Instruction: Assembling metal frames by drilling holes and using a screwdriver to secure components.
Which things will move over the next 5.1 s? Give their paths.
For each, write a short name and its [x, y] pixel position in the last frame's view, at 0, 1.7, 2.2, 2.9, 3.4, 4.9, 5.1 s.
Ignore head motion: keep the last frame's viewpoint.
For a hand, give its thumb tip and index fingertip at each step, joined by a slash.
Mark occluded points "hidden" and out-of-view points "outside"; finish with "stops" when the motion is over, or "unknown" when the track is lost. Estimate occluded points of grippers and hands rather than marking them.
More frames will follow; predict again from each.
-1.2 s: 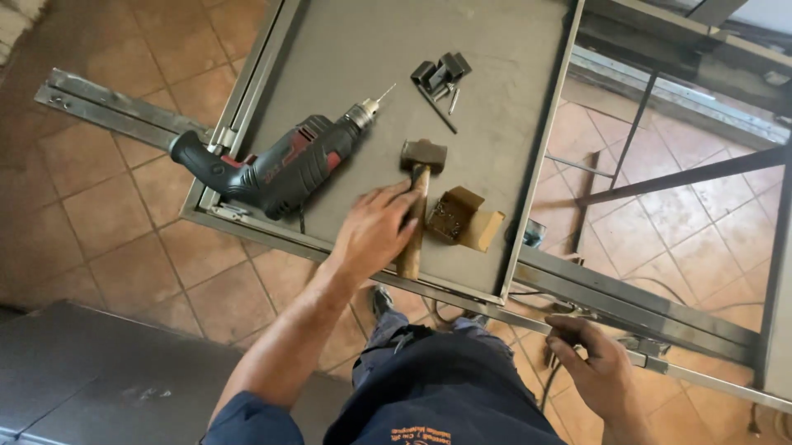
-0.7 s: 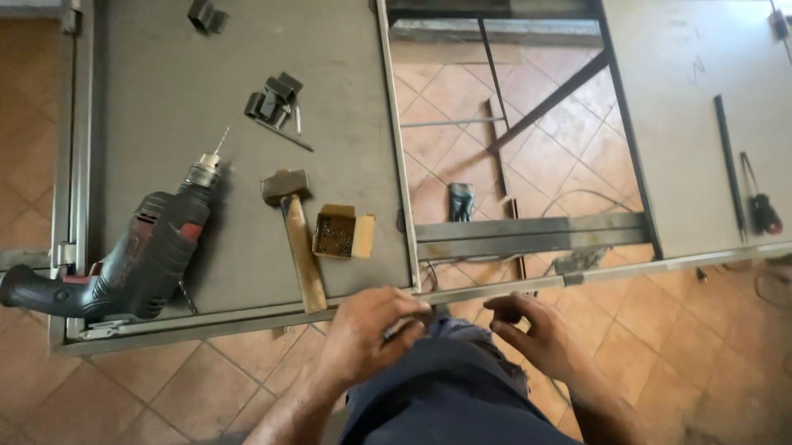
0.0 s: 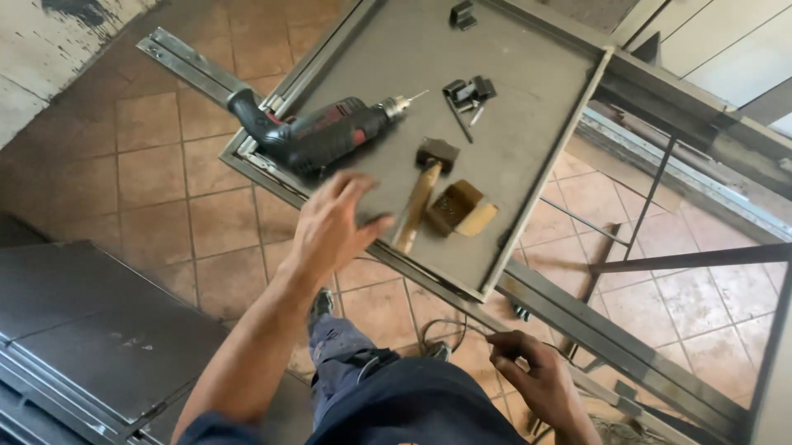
black and red power drill: [324, 136] outside outside outside [724, 430] outside outside
hinged gray sheet-metal door panel: [781, 389] [781, 389] [781, 389] [781, 389] [781, 389] outside outside
long thin dark metal rod: outside outside outside outside outside [726, 391] [768, 401]
left hand: [393, 223]/[381, 187] outside outside outside [760, 391]/[754, 390] outside outside
right hand: [497, 358]/[488, 344] outside outside outside outside [775, 418]/[770, 417] outside

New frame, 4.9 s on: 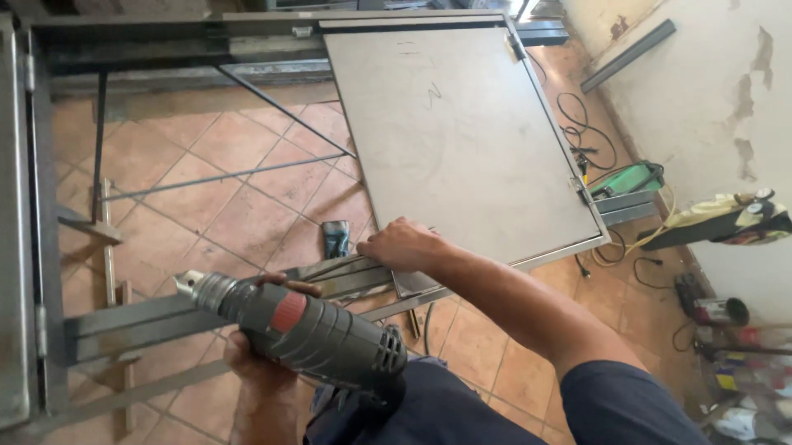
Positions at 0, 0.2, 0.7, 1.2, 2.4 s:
black and red power drill: [309, 336] [314, 334] [477, 283] [653, 221] [648, 198]
hinged gray sheet-metal door panel: [458, 146] [463, 137] [673, 114] hidden [591, 130]
long thin dark metal rod: [334, 268] [335, 262] [551, 111] hidden [685, 140]
left hand: [237, 342]/[279, 287] [242, 345]/[285, 288] [432, 264]/[445, 225] [641, 173]/[619, 167] [652, 166]/[623, 168]
right hand: [370, 260]/[374, 259] [380, 252]/[383, 250] [739, 100]/[711, 95] unknown

